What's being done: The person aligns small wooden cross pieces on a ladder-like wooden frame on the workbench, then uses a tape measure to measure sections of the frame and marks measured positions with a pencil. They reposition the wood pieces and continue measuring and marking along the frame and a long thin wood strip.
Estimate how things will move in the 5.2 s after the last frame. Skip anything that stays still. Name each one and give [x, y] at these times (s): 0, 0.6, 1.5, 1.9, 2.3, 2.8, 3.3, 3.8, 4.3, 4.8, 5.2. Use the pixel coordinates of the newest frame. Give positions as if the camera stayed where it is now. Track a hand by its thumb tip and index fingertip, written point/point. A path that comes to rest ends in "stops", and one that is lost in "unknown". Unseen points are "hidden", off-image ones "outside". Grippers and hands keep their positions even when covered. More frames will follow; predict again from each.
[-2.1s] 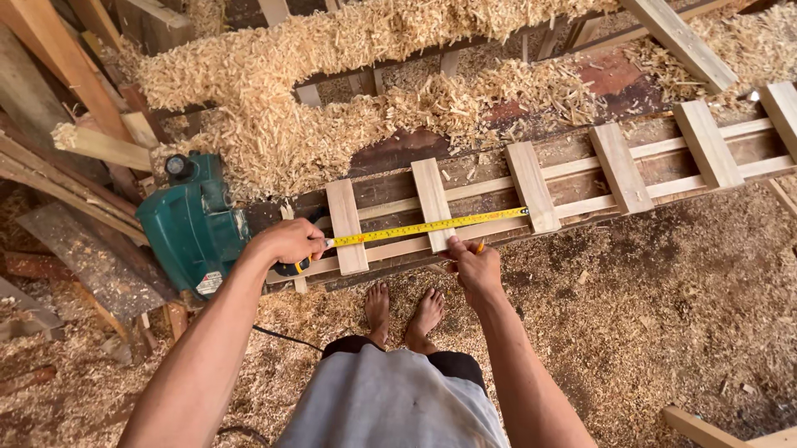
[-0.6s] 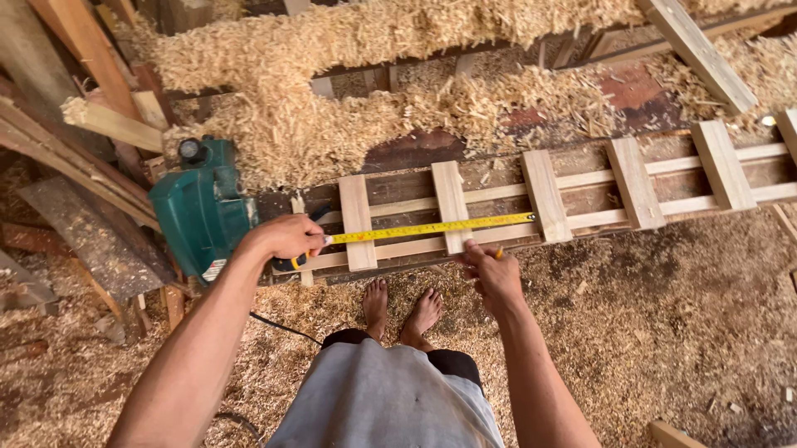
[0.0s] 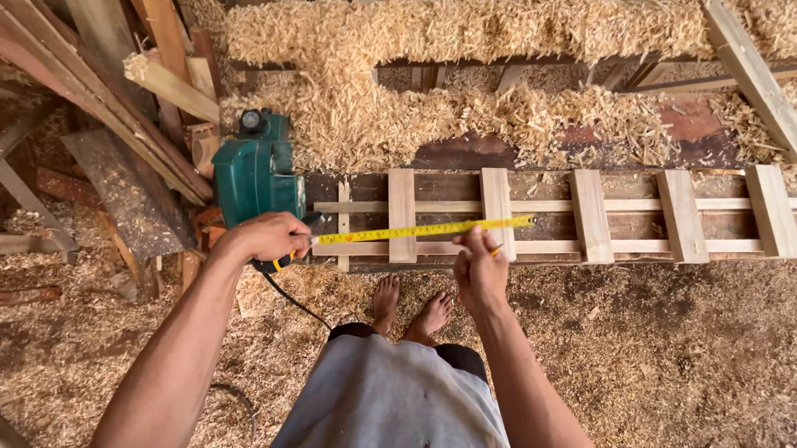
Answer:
black and yellow tape measure: [271, 261] [312, 262] [319, 261] [418, 270] [627, 265] outside outside outside outside stops
yellow pencil: [494, 253] [473, 247] [477, 250] [533, 268] [681, 290] outside outside outside outside outside outside
left hand: [303, 246]/[298, 257] [343, 241]/[336, 253] [351, 241]/[343, 252] [442, 240]/[433, 257] [623, 206]/[620, 229] outside outside outside outside outside outside
right hand: [478, 229]/[463, 233] [449, 234]/[443, 247] [453, 236]/[448, 246] [505, 247]/[497, 259] [661, 262]/[642, 267] outside outside outside outside outside outside

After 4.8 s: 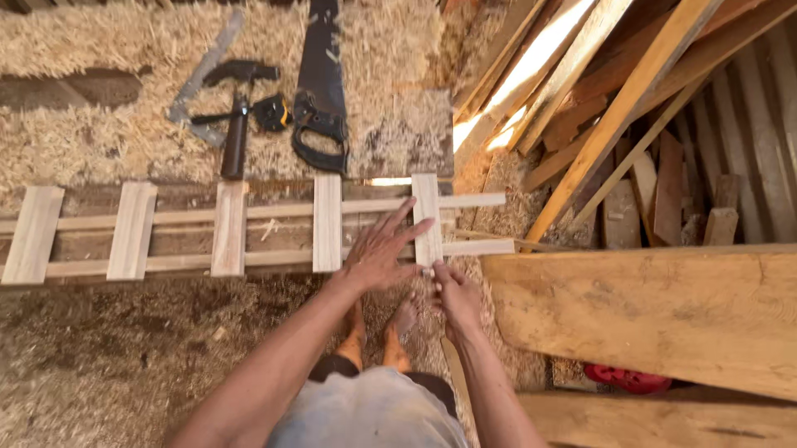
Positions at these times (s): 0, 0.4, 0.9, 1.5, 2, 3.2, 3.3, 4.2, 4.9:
yellow pencil: [466, 268] [460, 280] [452, 293] [444, 255] [430, 241] [291, 262] [278, 263] hidden [203, 266]
left hand: [422, 273]/[432, 217] [422, 278]/[430, 221] [422, 282]/[430, 222] [419, 282]/[427, 226] [380, 251]/[380, 201] [250, 269]/[258, 222] [245, 269]/[255, 222] [260, 273]/[270, 224] [171, 267]/[186, 223]
right hand: [438, 264]/[431, 271] [436, 263]/[430, 268] [460, 279]/[454, 275] [451, 260]/[451, 267] [436, 255]/[438, 239] [295, 267]/[299, 262] [283, 268]/[285, 266] [306, 264]/[311, 264] [207, 266]/[218, 280]

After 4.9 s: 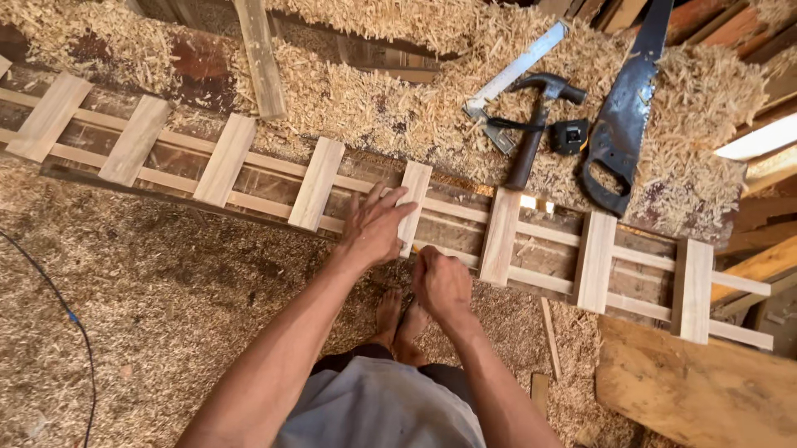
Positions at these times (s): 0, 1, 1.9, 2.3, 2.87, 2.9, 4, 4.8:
yellow pencil: [417, 250] hidden [268, 190] [202, 192] [157, 177] [147, 176] [60, 157] outside
left hand: [388, 241]/[412, 204] [340, 235]/[353, 192] [247, 191]/[257, 158] [173, 182]/[199, 147] [121, 157]/[148, 128] [112, 159]/[140, 131] [55, 151]/[71, 119] outside
right hand: [424, 252]/[424, 267] [358, 232]/[358, 231] [267, 194]/[273, 194] [199, 197]/[206, 190] [155, 181]/[164, 177] [146, 180]/[155, 176] [53, 156]/[62, 160] outside

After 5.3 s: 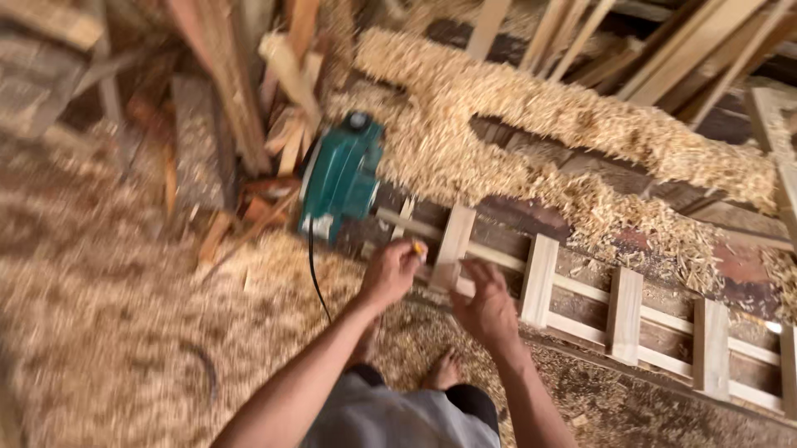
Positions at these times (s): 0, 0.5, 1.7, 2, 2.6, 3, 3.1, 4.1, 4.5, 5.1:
yellow pencil: [417, 249] [431, 272] [702, 309] [791, 353] outside outside outside outside outside outside
left hand: [421, 254]/[426, 248] [430, 279]/[437, 271] [638, 309]/[638, 296] [710, 345]/[717, 333] outside outside outside outside outside outside
right hand: [456, 288]/[458, 259] [446, 301]/[451, 271] [698, 310]/[695, 299] [788, 354]/outside outside outside outside outside outside outside

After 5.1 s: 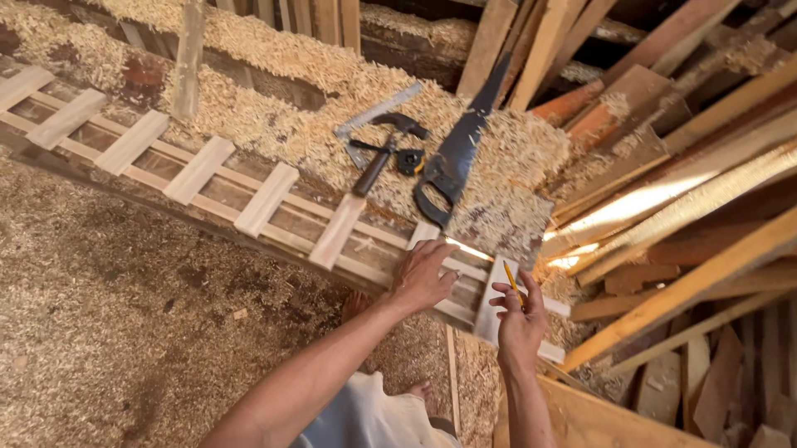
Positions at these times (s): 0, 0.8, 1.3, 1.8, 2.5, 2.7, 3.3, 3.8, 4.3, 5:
yellow pencil: [512, 281] [470, 303] [485, 282] [516, 240] [402, 215] [385, 202] [350, 202] [338, 193] [261, 178] [231, 139]
short wooden cross piece: [132, 142] [132, 142] [132, 142] [132, 142] [132, 142] [132, 142] [132, 142] [132, 142] [143, 142] [167, 99]
short wooden cross piece: [199, 171] [199, 171] [199, 171] [199, 171] [199, 171] [199, 171] [199, 171] [199, 171] [223, 166] [231, 131]
short wooden cross piece: [267, 199] [267, 199] [267, 199] [267, 199] [267, 199] [267, 199] [279, 196] [301, 141] [307, 153] [307, 153]
short wooden cross piece: [337, 230] [337, 230] [337, 230] [337, 230] [342, 195] [342, 171] [359, 166] [352, 166] stops
short wooden cross piece: [423, 239] [420, 267] [476, 219] [476, 206] stops
short wooden cross piece: [496, 296] [501, 297] [518, 273] [519, 227] stops
left hand: [452, 280]/[454, 250] [432, 287]/[421, 243] [479, 243]/[478, 206] [454, 215]/[446, 186] [359, 220]/[343, 174] [359, 193]/[342, 156] [307, 221]/[294, 179] [325, 165]/[316, 135] [177, 175]/[173, 134] [198, 131]/[193, 102]
right hand: [513, 292]/[516, 273] [478, 315]/[481, 311] [497, 295]/[496, 292] [516, 250]/[519, 244] [395, 201]/[406, 206] [373, 197]/[399, 203] [346, 202]/[377, 180] [325, 180]/[343, 174] [256, 181]/[284, 150] [221, 134]/[245, 139]

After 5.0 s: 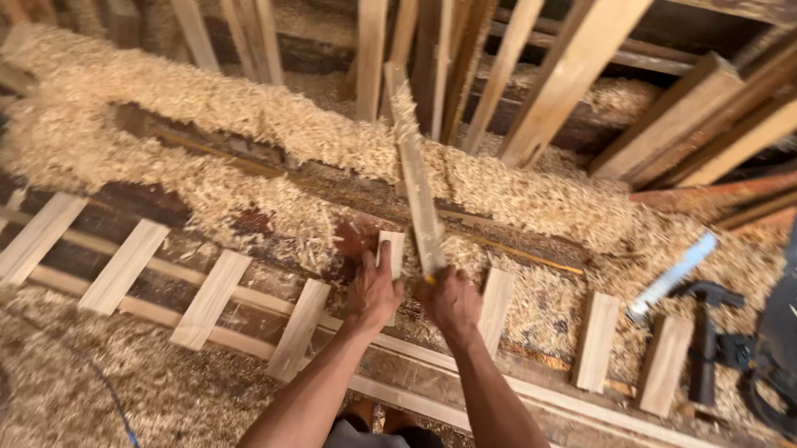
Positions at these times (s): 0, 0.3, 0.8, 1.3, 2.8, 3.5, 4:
yellow pencil: [430, 280] [400, 284] [346, 262] [263, 268] [291, 337] outside outside
short wooden cross piece: [123, 266] [123, 266] [123, 266] [132, 260] [174, 207] hidden hidden
short wooden cross piece: [210, 299] [210, 299] [237, 268] [255, 222] [255, 222] [255, 222] hidden
short wooden cross piece: [299, 329] [297, 345] [326, 273] [328, 248] [328, 248] [328, 248] hidden
long thin wood strip: [392, 395] [392, 395] [392, 395] [392, 395] [392, 395] [392, 395] outside
left hand: [400, 281]/[385, 242] [338, 278]/[319, 243] [277, 272]/[262, 219] [215, 271]/[190, 222] [243, 274]/[252, 262] [457, 378]/[468, 355] outside/[651, 431]
right hand: [422, 278]/[442, 276] [394, 289]/[412, 263] [327, 271]/[365, 238] [250, 261]/[270, 246] [285, 314]/[305, 300] outside outside

